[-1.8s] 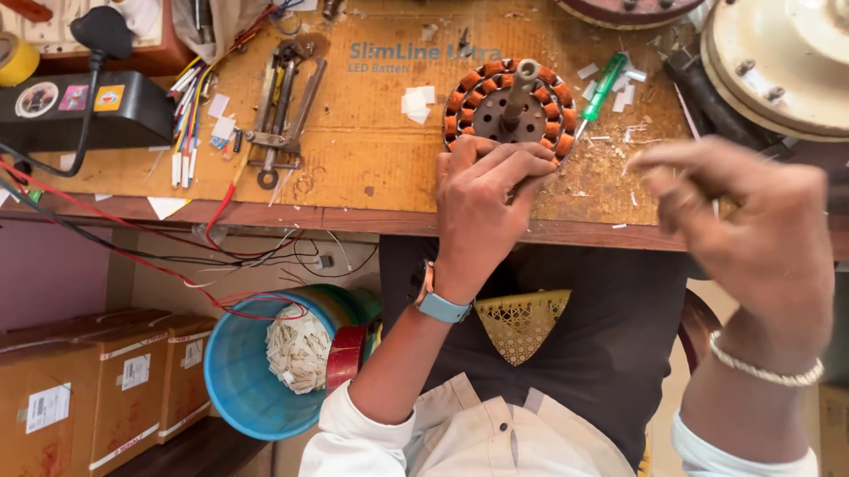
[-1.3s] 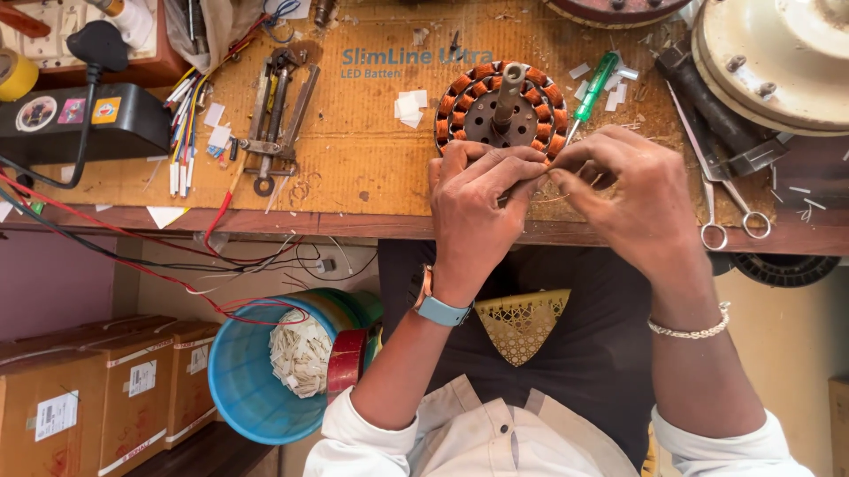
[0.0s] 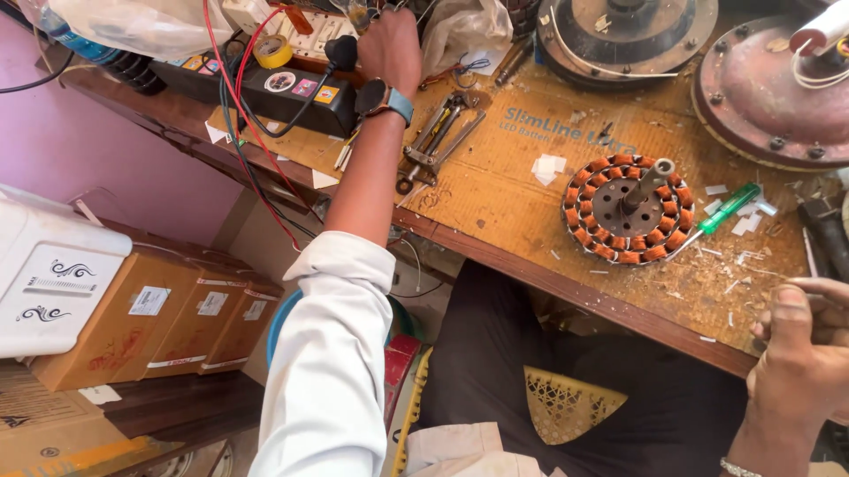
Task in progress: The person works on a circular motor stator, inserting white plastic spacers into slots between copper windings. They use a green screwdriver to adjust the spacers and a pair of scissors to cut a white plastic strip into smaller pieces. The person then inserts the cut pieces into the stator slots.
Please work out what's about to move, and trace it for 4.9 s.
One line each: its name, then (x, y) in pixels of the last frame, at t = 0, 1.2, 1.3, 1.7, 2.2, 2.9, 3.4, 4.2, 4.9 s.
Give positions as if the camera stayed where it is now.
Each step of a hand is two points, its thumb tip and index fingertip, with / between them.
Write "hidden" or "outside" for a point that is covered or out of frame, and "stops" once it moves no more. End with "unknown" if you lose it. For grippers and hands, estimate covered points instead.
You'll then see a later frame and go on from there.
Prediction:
thin white plastic strip: (776, 276) (690, 349) (681, 339) (600, 341) (598, 322) (683, 335) (699, 354) (546, 326) (577, 331)
left hand: (401, 28)/(401, 28) (575, 413)/(571, 393) (564, 385)/(565, 369) (537, 344)/(550, 335) (539, 357)/(544, 333) (533, 232)/(535, 224) (686, 48)/(690, 29) (569, 294)/(567, 286) (579, 294)/(579, 277)
right hand: (792, 293)/(802, 285) (703, 363)/(684, 324) (687, 350)/(673, 323) (604, 335)/(588, 327) (597, 319)/(581, 305) (667, 357)/(640, 330) (691, 372)/(683, 349) (548, 324)/(538, 321) (582, 314)/(567, 304)

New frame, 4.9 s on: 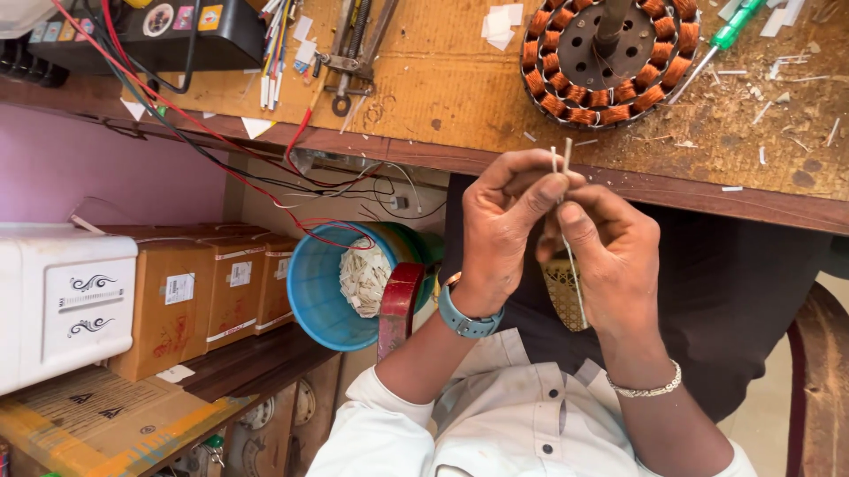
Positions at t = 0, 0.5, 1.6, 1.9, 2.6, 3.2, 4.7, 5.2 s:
thin white plastic strip: (564, 225) (559, 225) (561, 232) (590, 217) (612, 242) (552, 271) (563, 211) (560, 214)
left hand: (557, 180)/(555, 156) (555, 193)/(558, 169) (454, 168)/(479, 155) (468, 179)/(492, 169) (498, 212)/(518, 212) (552, 243)/(573, 231) (564, 214)/(568, 187) (559, 207)/(569, 187)
right hand: (565, 204)/(548, 194) (557, 220)/(539, 231) (603, 271)/(589, 246) (657, 234)/(632, 224) (731, 237)/(700, 218) (555, 253)/(552, 244) (568, 224)/(562, 220) (571, 224)/(555, 229)

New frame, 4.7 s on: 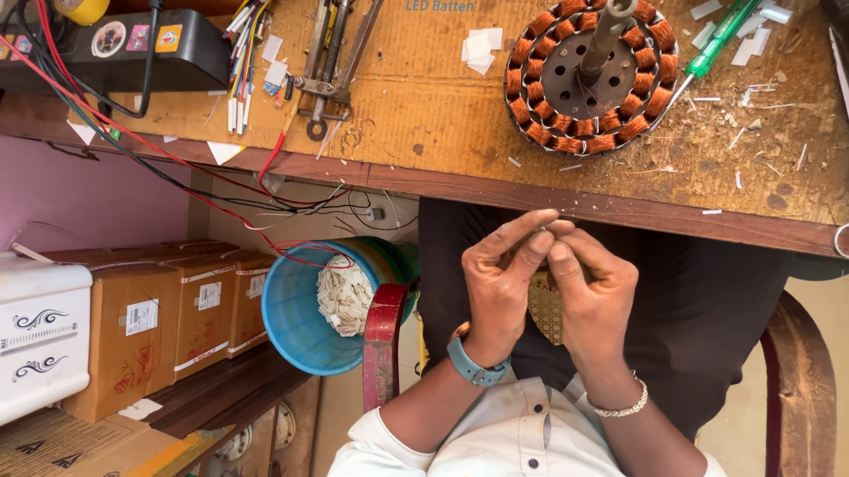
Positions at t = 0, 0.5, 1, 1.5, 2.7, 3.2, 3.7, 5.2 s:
thin white plastic strip: (545, 232) (542, 235) (539, 238) (536, 241) (593, 235) (584, 256) (571, 233) (462, 57)
steel scissors: (841, 80) (841, 80) (841, 80) (841, 80) hidden hidden hidden (409, 154)
left hand: (547, 235)/(550, 209) (542, 229)/(551, 209) (529, 225)/(533, 206) (524, 223)/(528, 203) (561, 264)/(569, 269) (542, 273)/(541, 279) (530, 253)/(527, 257) (401, 93)/(402, 106)
right hand: (551, 244)/(544, 239) (553, 244)/(537, 248) (536, 241)/(537, 231) (534, 244)/(534, 236) (773, 287)/(796, 283) unknown

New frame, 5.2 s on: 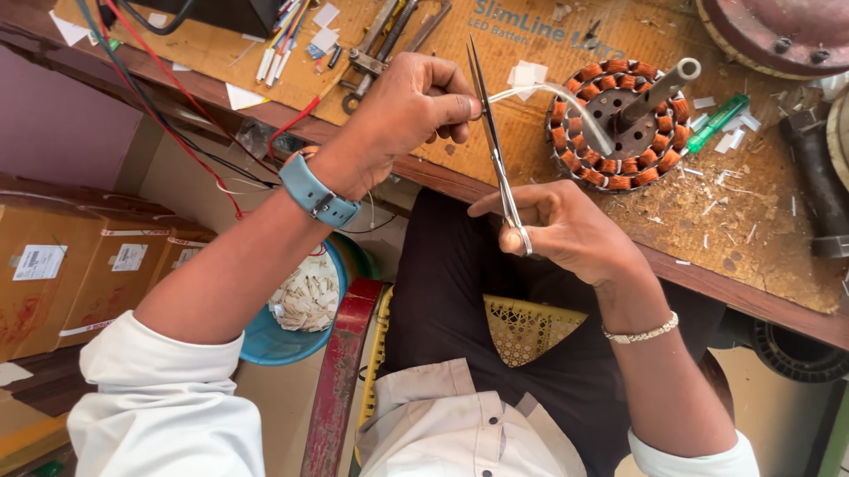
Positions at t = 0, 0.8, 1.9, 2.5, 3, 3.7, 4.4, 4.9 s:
thin white plastic strip: (544, 90) (549, 161) (560, 176) (566, 164) (588, 228) (573, 173) (546, 133) (592, 109)
steel scissors: (496, 156) (796, 282) (821, 284) stops
left hand: (477, 103)/(473, 115) (543, 163)/(542, 170) (553, 175)/(554, 175) (557, 166)/(561, 172) (579, 231)/(582, 232) (570, 175)/(565, 171) (551, 139)/(539, 129) (589, 127)/(594, 116)
right hand: (496, 243)/(478, 221) (783, 352)/(829, 346) (670, 160)/(683, 136) (680, 166)/(679, 162) (784, 128)/(780, 120) (801, 66)/(790, 61) (812, 87)/(792, 84) (743, 90)/(745, 79)

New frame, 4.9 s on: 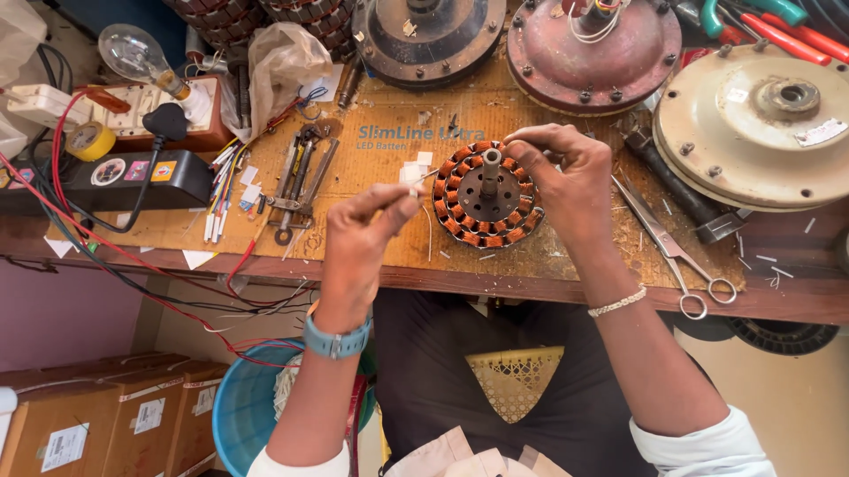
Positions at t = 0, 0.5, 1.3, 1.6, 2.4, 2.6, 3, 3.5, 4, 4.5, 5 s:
thin white plastic strip: (415, 192) (464, 128) (482, 124) (483, 123) (481, 128) (484, 132) (479, 132) stops
left hand: (417, 204)/(420, 195) (456, 119)/(461, 120) (476, 111)/(478, 111) (477, 112)/(479, 111) (476, 118)/(478, 118) (478, 120)/(480, 121) (472, 119)/(474, 121) stops
right hand: (508, 145)/(510, 137) (509, 160)/(509, 150) (517, 154)/(519, 146) (519, 154)/(520, 149) (517, 160)/(520, 151) (516, 160)/(518, 152) (511, 158)/(515, 151) (516, 154)/(523, 144) (513, 152)/(521, 144) (513, 151)/(521, 146) (505, 157)/(515, 150)

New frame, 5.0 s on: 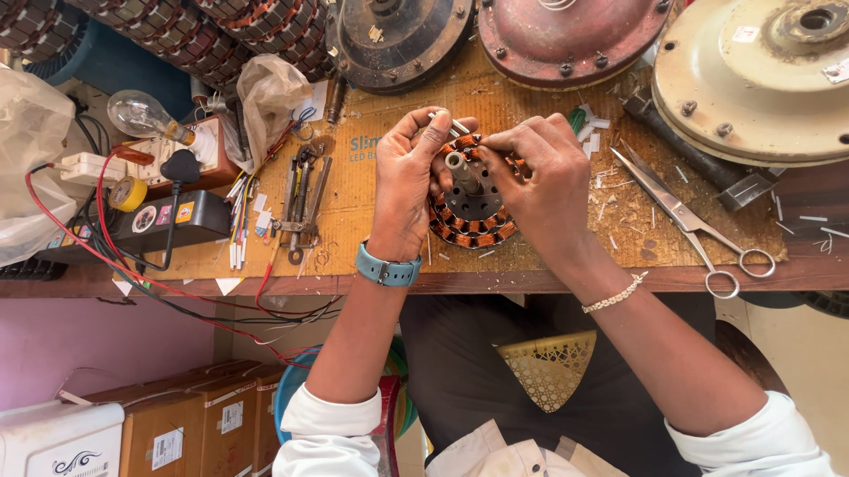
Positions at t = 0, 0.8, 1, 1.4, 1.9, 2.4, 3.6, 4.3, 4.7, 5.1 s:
thin white plastic strip: (454, 125) (454, 131) (456, 132) (459, 136) (463, 138) (463, 137) (464, 133) (483, 126) stops
left hand: (440, 113)/(448, 115) (455, 126)/(454, 121) (456, 129)/(454, 122) (462, 136)/(457, 128) (463, 136)/(457, 133) (462, 136)/(456, 133) (468, 142)/(472, 128) (482, 135)/(480, 116) stops
right hand: (483, 150)/(491, 141) (482, 153)/(492, 139) (486, 148)/(492, 138) (486, 148)/(494, 140) (487, 151)/(492, 140) (488, 156)/(496, 147) (499, 162)/(504, 156) (497, 169)/(501, 160) (495, 177)/(497, 155) (495, 178)/(500, 164)

